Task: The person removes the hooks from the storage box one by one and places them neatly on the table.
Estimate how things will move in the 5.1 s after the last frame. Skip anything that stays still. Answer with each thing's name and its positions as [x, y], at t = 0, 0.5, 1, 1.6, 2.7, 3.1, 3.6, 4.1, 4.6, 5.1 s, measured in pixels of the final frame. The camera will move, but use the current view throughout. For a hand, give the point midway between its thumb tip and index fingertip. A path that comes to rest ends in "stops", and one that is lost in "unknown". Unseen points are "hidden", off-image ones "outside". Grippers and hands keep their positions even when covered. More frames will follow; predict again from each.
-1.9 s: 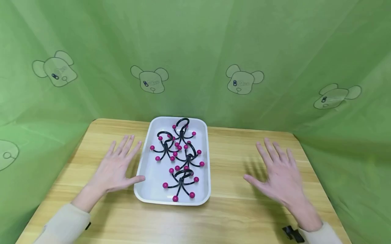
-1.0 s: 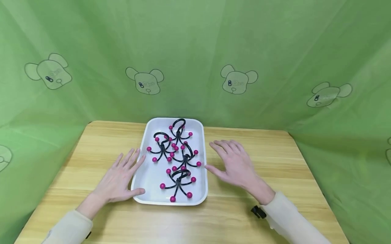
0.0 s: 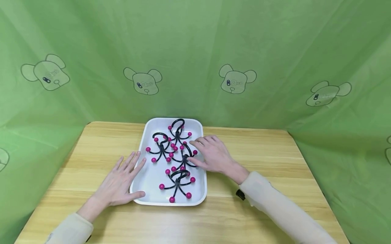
black hook with pink ball tips: [186, 158] [186, 158] [185, 158] [185, 158] [187, 152] [193, 146] [207, 137] [218, 135] [221, 136] [222, 136]
right hand: [199, 150] [196, 150] [196, 149] [197, 149] [200, 142] [207, 135] [221, 123] [231, 121] [234, 123] [235, 125]

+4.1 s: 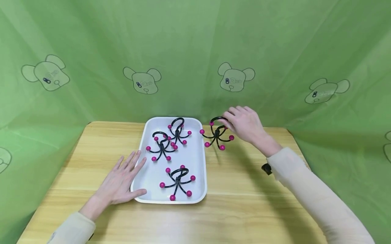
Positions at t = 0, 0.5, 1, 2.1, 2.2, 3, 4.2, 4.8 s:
right hand: [230, 119] [233, 121] [235, 123] [235, 123] [235, 123] [227, 117] [192, 123] [186, 121]

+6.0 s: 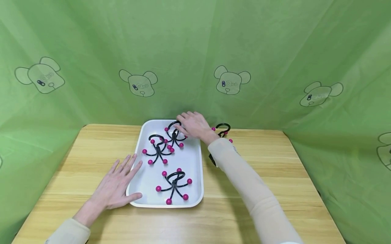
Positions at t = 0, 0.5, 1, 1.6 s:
black hook with pink ball tips: [174, 135] [175, 135] [178, 132] [184, 129]
right hand: [186, 122] [187, 123] [188, 121] [195, 118]

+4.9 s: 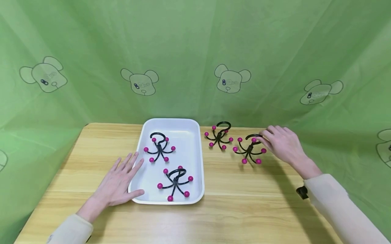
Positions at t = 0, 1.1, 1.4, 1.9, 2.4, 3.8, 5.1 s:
black hook with pink ball tips: [250, 148] [253, 141] [252, 138] [250, 137] stops
right hand: [267, 136] [269, 131] [268, 128] [266, 127] [267, 127] [257, 126] [201, 130]

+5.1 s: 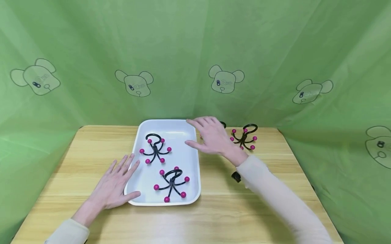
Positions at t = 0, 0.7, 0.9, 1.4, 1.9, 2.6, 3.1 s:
right hand: [196, 130] [177, 134] [175, 135] [170, 137] stops

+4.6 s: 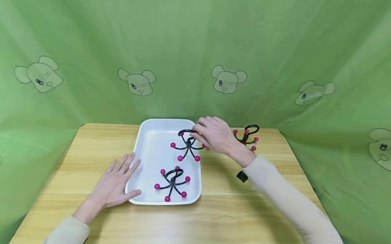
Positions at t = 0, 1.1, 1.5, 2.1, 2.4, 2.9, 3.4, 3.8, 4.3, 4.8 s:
black hook with pink ball tips: [189, 143] [216, 151] [221, 157] [224, 164] stops
right hand: [202, 133] [231, 141] [237, 147] [239, 155] [236, 156] [239, 155] [238, 153] [233, 150] [223, 152] [207, 158]

